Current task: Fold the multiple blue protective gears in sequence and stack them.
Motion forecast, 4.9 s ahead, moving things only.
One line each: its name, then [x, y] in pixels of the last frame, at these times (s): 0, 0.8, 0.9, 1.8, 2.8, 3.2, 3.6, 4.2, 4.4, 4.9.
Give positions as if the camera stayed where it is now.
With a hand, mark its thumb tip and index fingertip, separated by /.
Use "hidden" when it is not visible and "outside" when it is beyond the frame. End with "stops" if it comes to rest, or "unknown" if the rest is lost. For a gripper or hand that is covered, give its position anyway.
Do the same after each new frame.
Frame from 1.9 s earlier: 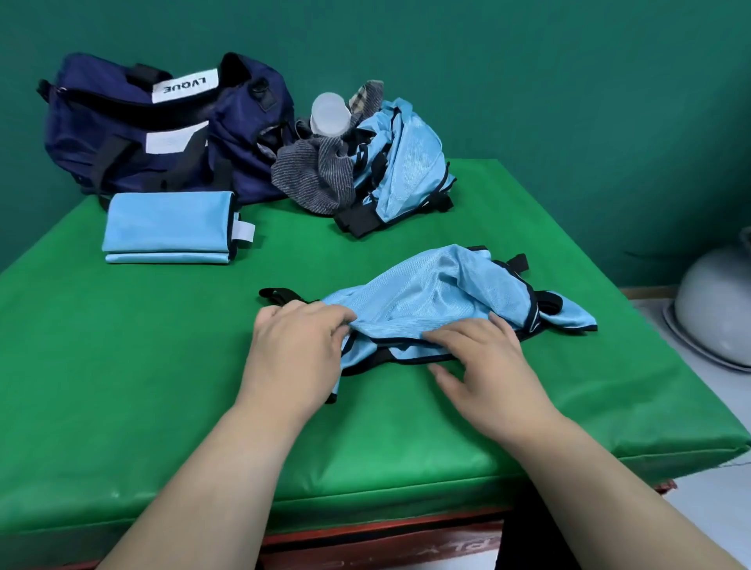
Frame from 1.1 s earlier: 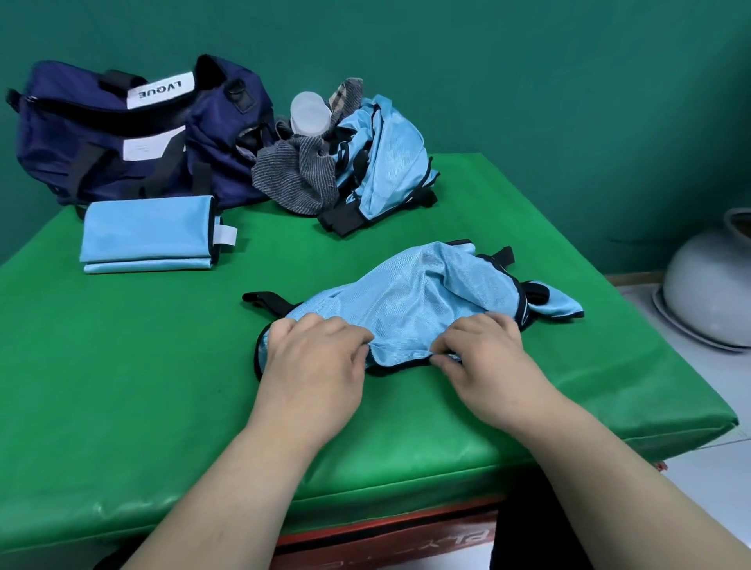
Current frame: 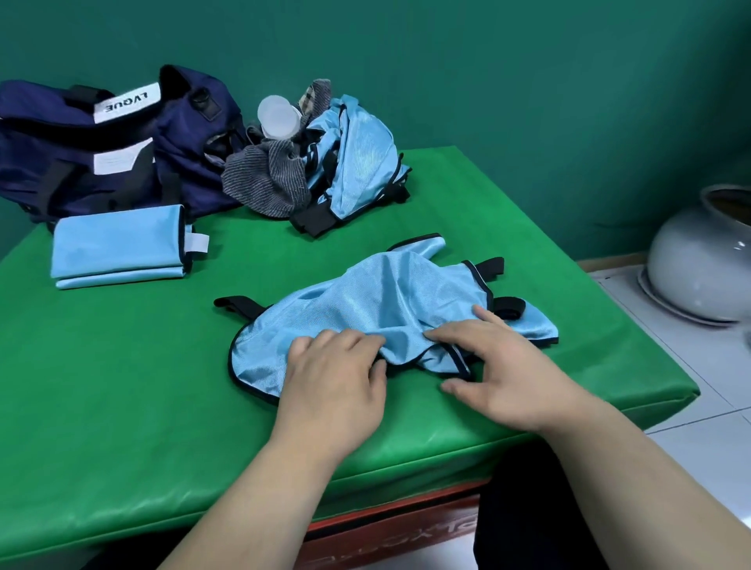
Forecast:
light blue vest with black trim and straps: [385, 308] [376, 312] [374, 310] [379, 325] [377, 317] [373, 314] [376, 314] [385, 317] stops
left hand: [378, 363]/[378, 345] [402, 373]/[388, 366] [384, 367]/[386, 359] [352, 391]/[363, 338] [387, 364]/[384, 363] [374, 353]/[389, 357] [365, 377]/[376, 344] [363, 353]/[373, 322] [369, 378]/[383, 372] [366, 370]/[363, 381]
right hand: [440, 385]/[422, 334] [454, 331]/[441, 309] [459, 327]/[446, 306] [454, 364]/[419, 340] [411, 383]/[411, 377] [394, 387]/[396, 384] [401, 363]/[405, 365] [439, 324]/[442, 343] [442, 322]/[446, 340] [445, 326]/[450, 340]

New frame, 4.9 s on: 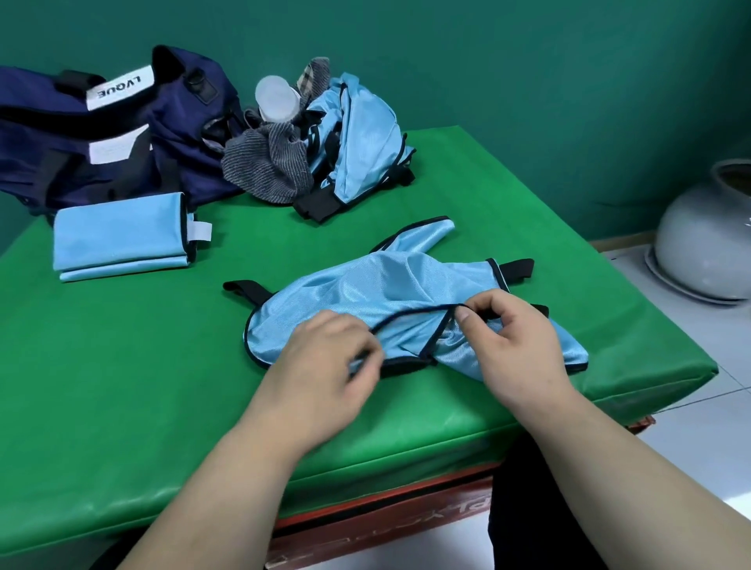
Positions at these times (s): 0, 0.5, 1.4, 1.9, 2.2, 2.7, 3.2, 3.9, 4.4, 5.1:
light blue vest with black trim and straps: [401, 299] [396, 313] [388, 326] [382, 324] [374, 333] [375, 340] [385, 341] [386, 335] [391, 337] [381, 339]
left hand: [380, 355]/[377, 366] [276, 399]/[301, 360] [318, 425]/[347, 391] [265, 374]/[285, 355] [221, 372]/[242, 350] [201, 430]/[237, 419] [239, 458]/[250, 437] [223, 433]/[230, 428] [229, 435]/[234, 428] [196, 390]/[210, 391]
right hand: [458, 309]/[464, 323] [441, 392]/[413, 345] [425, 406]/[413, 361] [383, 413]/[375, 351] [375, 417]/[369, 375] [397, 426]/[387, 399] [432, 442]/[429, 414] [419, 442]/[417, 408] [401, 417]/[408, 419] [399, 396]/[410, 384]

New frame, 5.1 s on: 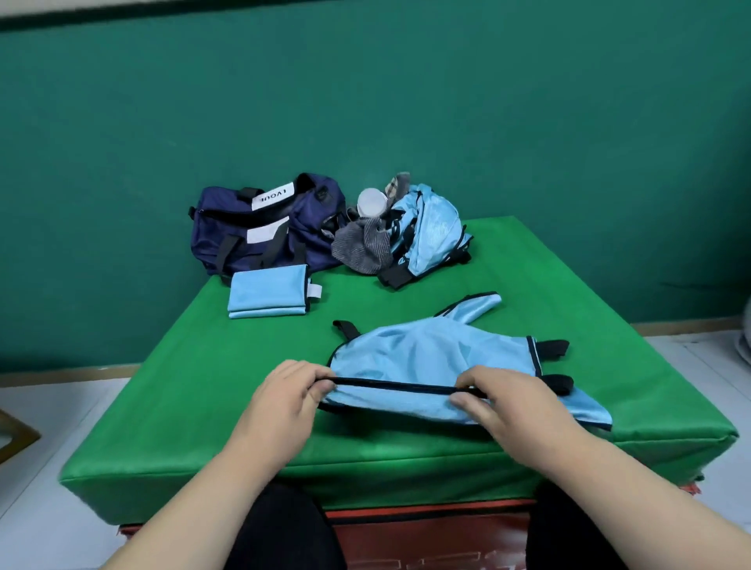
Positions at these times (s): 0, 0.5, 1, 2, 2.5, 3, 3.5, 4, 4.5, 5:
light blue vest with black trim and straps: [437, 362] [441, 364] hidden hidden [464, 246] outside hidden [534, 532] [463, 416] [446, 385]
left hand: [329, 378]/[332, 384] [255, 180]/[273, 192] outside unknown
right hand: [447, 400]/[455, 395] [531, 278]/[522, 278] [664, 271]/[650, 273] unknown

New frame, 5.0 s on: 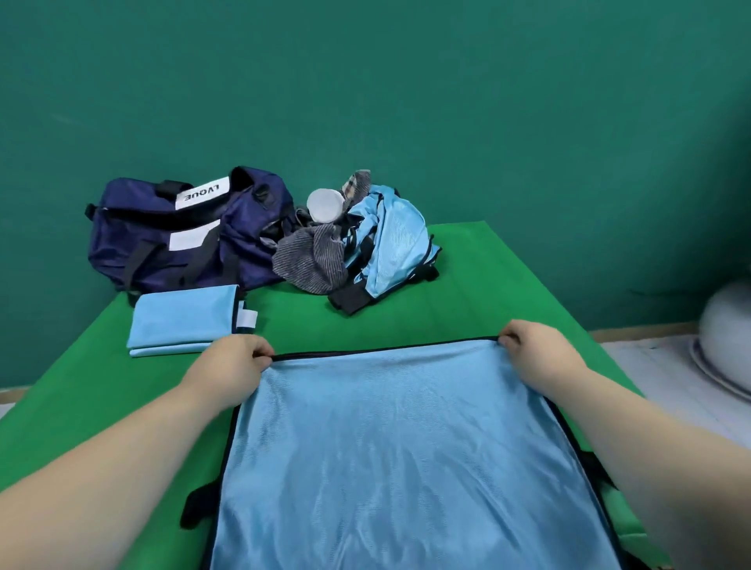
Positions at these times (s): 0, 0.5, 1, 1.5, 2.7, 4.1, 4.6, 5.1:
light blue vest with black trim and straps: [405, 470] [403, 458] [414, 433] [402, 444] stops
left hand: [264, 356]/[271, 357] [273, 359]/[277, 365] [294, 328]/[296, 328] [286, 415]/[295, 391] [230, 464]/[247, 419] [552, 476]/[538, 426] [582, 486]/[564, 425] [582, 489]/[564, 426]
right hand: [507, 335]/[503, 344] [499, 342]/[499, 347] [499, 320]/[498, 324] [397, 384]/[391, 358] [229, 516]/[261, 435] [653, 501]/[674, 470] [662, 479]/[641, 438] [590, 414]/[580, 398]

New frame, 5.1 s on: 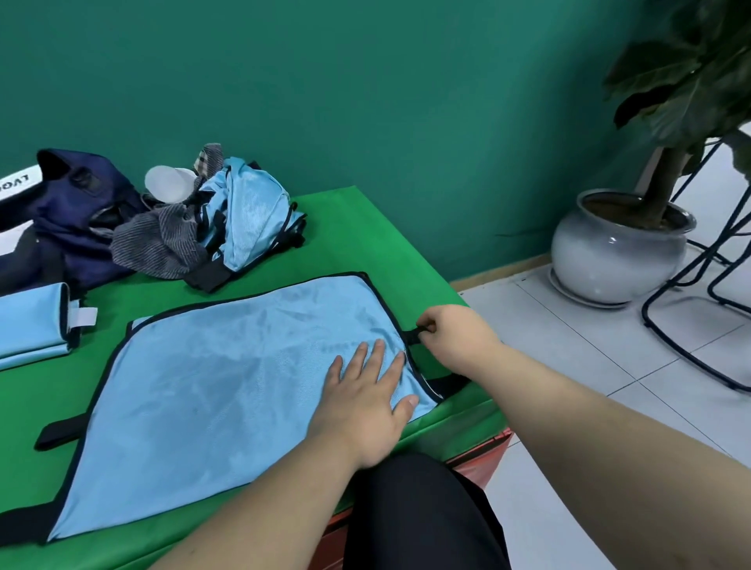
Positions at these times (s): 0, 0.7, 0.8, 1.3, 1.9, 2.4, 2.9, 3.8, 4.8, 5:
light blue vest with black trim and straps: [244, 394] [242, 393] [242, 393] [242, 393] [242, 393] [243, 394] [247, 390] [244, 392] [240, 437] [234, 440]
left hand: [411, 390]/[400, 345] [409, 391]/[401, 348] [408, 388]/[400, 346] [262, 497]/[273, 466] [49, 555]/[73, 511] [43, 551]/[54, 522] [58, 541]/[48, 528] [58, 541]/[43, 542] outside outside
right hand: [424, 331]/[420, 321] [439, 326]/[428, 298] [443, 350]/[425, 322] [407, 424]/[382, 400] [421, 427]/[405, 410] [435, 407]/[419, 390] [433, 403]/[427, 395] [433, 400]/[427, 396] [453, 433]/[450, 432] [459, 425]/[460, 420]

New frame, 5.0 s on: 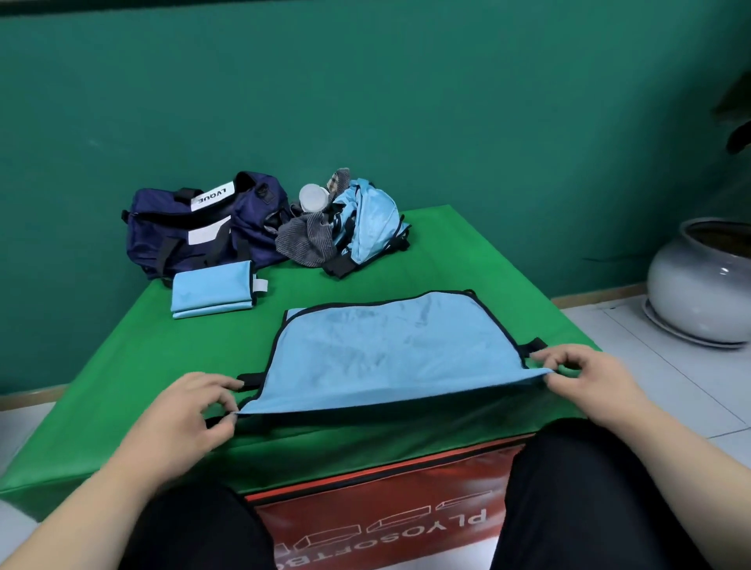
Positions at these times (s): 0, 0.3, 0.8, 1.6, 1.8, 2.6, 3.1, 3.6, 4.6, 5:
light blue vest with black trim and straps: [391, 355] [388, 338] [385, 329] [380, 332] [367, 335] [332, 321] [317, 228] [345, 241] [343, 340] [341, 347]
left hand: [234, 424]/[230, 424] [248, 360]/[243, 357] [276, 308]/[276, 304] [282, 366]/[286, 336] [314, 386]/[301, 358] [266, 326]/[255, 303] [250, 177]/[236, 125] [269, 167]/[262, 105] [320, 406]/[331, 361] [320, 389]/[326, 362]
right hand: [546, 386]/[548, 378] [521, 315]/[523, 315] [476, 285]/[478, 284] [315, 307]/[302, 309] [308, 308]/[294, 314] [299, 269]/[287, 269] [363, 131]/[323, 79] [380, 132]/[347, 79] [413, 384]/[381, 359] [408, 384]/[387, 362]

